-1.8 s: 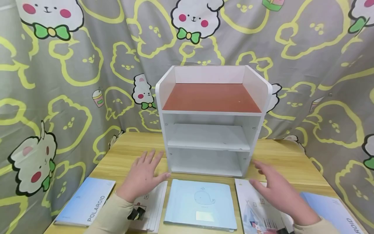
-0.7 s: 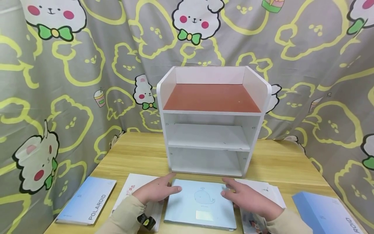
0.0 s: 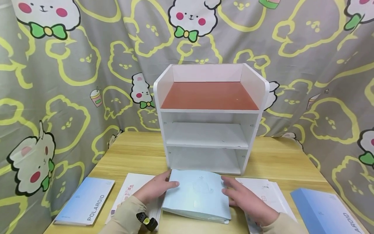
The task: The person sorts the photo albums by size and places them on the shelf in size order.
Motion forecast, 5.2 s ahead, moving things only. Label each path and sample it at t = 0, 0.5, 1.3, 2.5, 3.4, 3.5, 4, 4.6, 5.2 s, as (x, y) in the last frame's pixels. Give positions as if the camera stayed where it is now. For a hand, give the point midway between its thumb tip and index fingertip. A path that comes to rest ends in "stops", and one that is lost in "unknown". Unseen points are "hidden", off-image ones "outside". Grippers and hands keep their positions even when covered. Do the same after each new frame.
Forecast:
light blue whale photo album: (197, 194) (194, 182) (204, 151) (208, 117) (208, 103) (208, 103) (209, 102) (210, 96) (209, 96)
left hand: (177, 175) (171, 165) (174, 141) (183, 127) (185, 111) (185, 110) (190, 125) stops
right hand: (223, 185) (223, 180) (228, 157) (227, 132) (233, 111) (236, 111) (225, 128) (225, 121) (225, 122)

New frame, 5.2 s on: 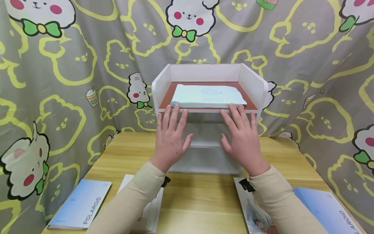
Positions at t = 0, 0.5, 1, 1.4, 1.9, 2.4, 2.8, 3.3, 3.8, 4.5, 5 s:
white album with living room picture: (140, 203) (140, 203) (140, 203) (140, 203) (145, 199) (156, 198) (172, 199) (190, 197) (187, 195) (189, 191) (193, 184)
left hand: (189, 123) (182, 137) (171, 166) (154, 179) (141, 192) (153, 191) (167, 191) (183, 188) (174, 176) (175, 186) (179, 184)
right hand: (225, 122) (221, 141) (205, 168) (197, 181) (200, 188) (201, 189) (200, 189) (200, 190) (205, 182) (209, 179) (204, 182)

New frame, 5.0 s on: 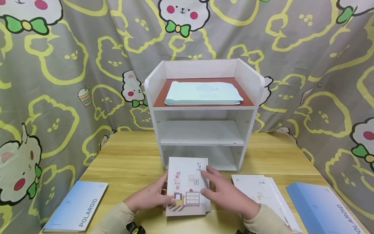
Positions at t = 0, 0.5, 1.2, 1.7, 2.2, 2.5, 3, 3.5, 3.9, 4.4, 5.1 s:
white album with living room picture: (188, 186) (183, 167) (181, 145) (179, 137) (179, 135) (179, 132) (181, 128) stops
left hand: (175, 183) (173, 169) (167, 149) (163, 141) (178, 161) (177, 158) stops
right hand: (201, 182) (198, 175) (194, 162) (192, 150) (195, 159) (194, 157) (193, 158) (194, 157) (194, 156) (199, 161) (238, 175)

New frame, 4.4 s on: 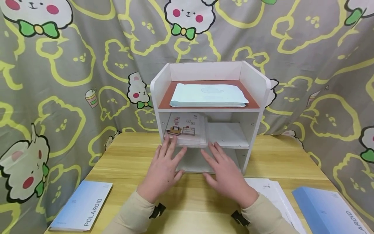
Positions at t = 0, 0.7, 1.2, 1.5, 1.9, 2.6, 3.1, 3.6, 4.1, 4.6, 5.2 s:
white album with tent picture: (271, 205) (271, 205) (265, 207) (258, 205) (230, 203) (217, 201) (218, 200) (215, 197) (218, 187) (219, 165) (222, 147)
left hand: (185, 161) (192, 172) (192, 178) (193, 181) (192, 190) (193, 193) (199, 195) (201, 192) (203, 189) (203, 172) (203, 151)
right hand: (203, 163) (243, 178) (254, 193) (248, 192) (226, 192) (217, 186) (243, 178) (240, 181) (232, 182) (228, 176) (228, 160)

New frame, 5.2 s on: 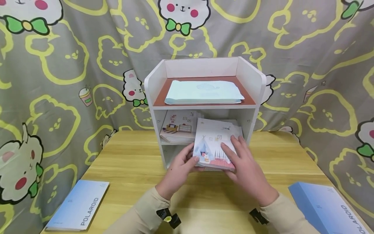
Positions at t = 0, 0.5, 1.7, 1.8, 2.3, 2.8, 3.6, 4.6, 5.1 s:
white album with tent picture: (217, 144) (218, 138) (219, 131) (219, 130) (219, 128) stops
left hand: (199, 149) (202, 152) (208, 160) (208, 159) (208, 157) (207, 155) (202, 165) unknown
right hand: (224, 157) (229, 151) (225, 164) (225, 163) (224, 159) (225, 155) (212, 179) (213, 190) (214, 190)

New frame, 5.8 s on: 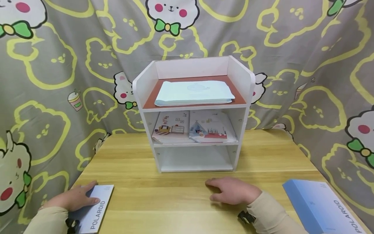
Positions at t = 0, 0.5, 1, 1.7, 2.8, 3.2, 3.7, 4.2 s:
blue Polaroid photo album: (88, 209) (118, 204) (147, 202) (184, 197) (190, 195) (188, 189) (182, 180) (178, 174)
left hand: (96, 195) (123, 189) (148, 187) (183, 181) (183, 191) (182, 189) (173, 180) (169, 176)
right hand: (208, 192) (208, 192) (207, 193) (206, 188) (205, 203) (200, 205) (195, 206) (195, 202)

